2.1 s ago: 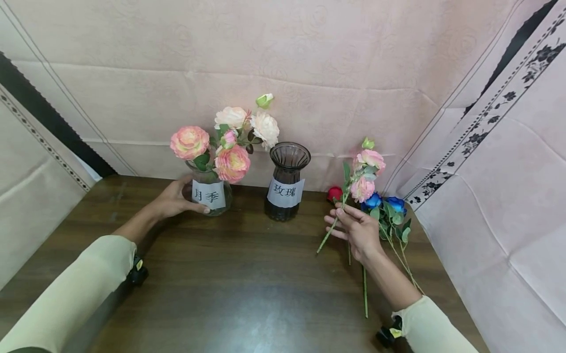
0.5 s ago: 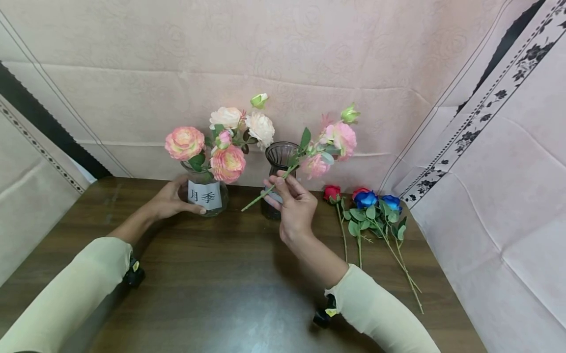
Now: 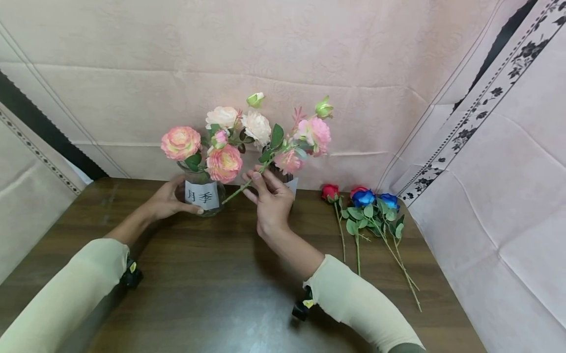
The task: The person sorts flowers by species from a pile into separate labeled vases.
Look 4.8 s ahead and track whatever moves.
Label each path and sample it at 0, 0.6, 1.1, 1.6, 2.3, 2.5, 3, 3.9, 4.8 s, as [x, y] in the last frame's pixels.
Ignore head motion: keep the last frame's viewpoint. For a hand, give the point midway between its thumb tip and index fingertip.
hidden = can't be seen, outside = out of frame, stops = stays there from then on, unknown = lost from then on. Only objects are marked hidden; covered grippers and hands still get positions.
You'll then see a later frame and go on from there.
pink flower sprig: [288, 150] [279, 137] [277, 122] [264, 119] [240, 140] [240, 139] [228, 143] [232, 146] [232, 146]
right hand: [252, 168] [240, 151] [235, 136] [229, 137] [214, 157] [210, 161] [211, 168] [226, 218] [282, 224]

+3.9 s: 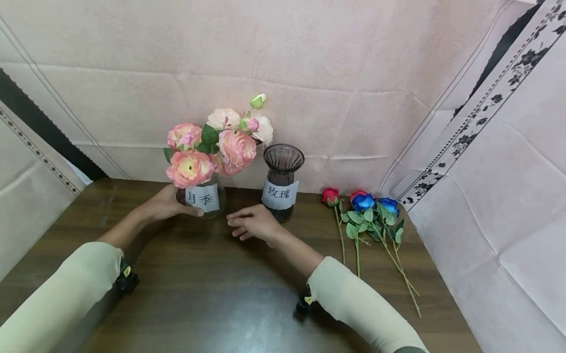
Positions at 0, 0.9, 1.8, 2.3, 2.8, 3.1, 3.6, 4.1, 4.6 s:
left hand: [199, 195] [189, 193] [245, 210] [263, 199] [273, 192] [276, 193] stops
right hand: [226, 220] [282, 227] [322, 216] [337, 217] [340, 224] [338, 229] [330, 234] [321, 229] [321, 227]

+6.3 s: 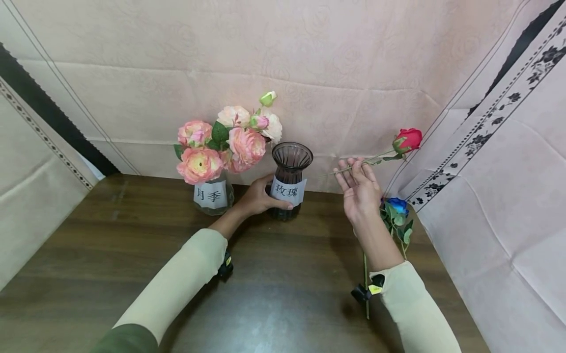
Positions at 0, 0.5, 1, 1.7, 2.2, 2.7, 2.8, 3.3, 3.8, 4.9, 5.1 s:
short-stemmed red rose: [386, 155] [382, 142] [361, 138] [318, 153] [309, 156] stops
right hand: [355, 158] [348, 143] [325, 144] [303, 155] [306, 170] [318, 186] [320, 188] [330, 198] [342, 208] [360, 235] [362, 239]

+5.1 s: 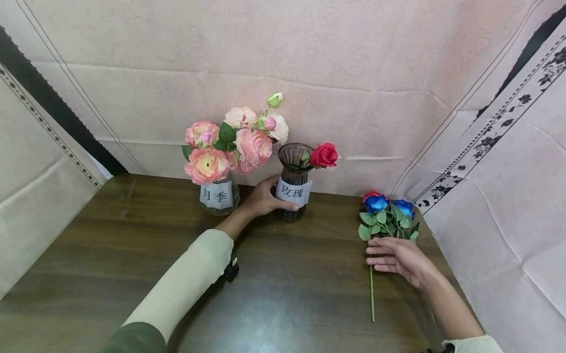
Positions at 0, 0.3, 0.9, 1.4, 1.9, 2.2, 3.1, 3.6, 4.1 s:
long-stemmed red rose: [370, 233] [370, 233] [370, 235] [370, 233] [366, 227] [366, 225] [370, 211] [382, 201] [394, 190]
right hand: [368, 241] [369, 249] [365, 261] [365, 255] [357, 246] [354, 242] [357, 235] [359, 218] [363, 201]

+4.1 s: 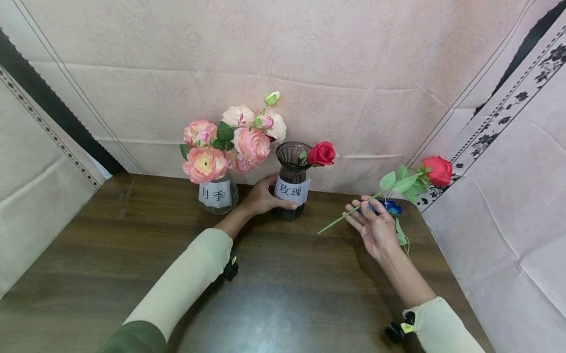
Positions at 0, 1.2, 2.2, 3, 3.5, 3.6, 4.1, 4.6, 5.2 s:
long-stemmed red rose: [391, 188] [398, 154] [399, 121] [359, 120] [342, 133] stops
right hand: [361, 199] [370, 154] [354, 129] [313, 144] [308, 164] [309, 168] [324, 183] [346, 195] [366, 209]

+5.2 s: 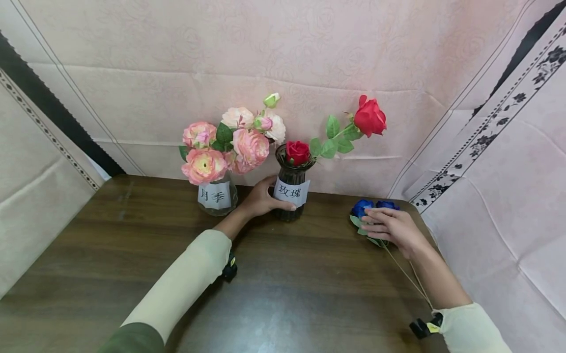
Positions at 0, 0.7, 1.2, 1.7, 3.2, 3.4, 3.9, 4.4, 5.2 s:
blue rose: [374, 232] [374, 232] [374, 232] [375, 234] [357, 213] [360, 210] [367, 204] [380, 193] [398, 175]
right hand: [365, 210] [389, 230] [399, 245] [384, 260] [342, 236] [343, 231] [343, 219] [349, 202] [360, 176]

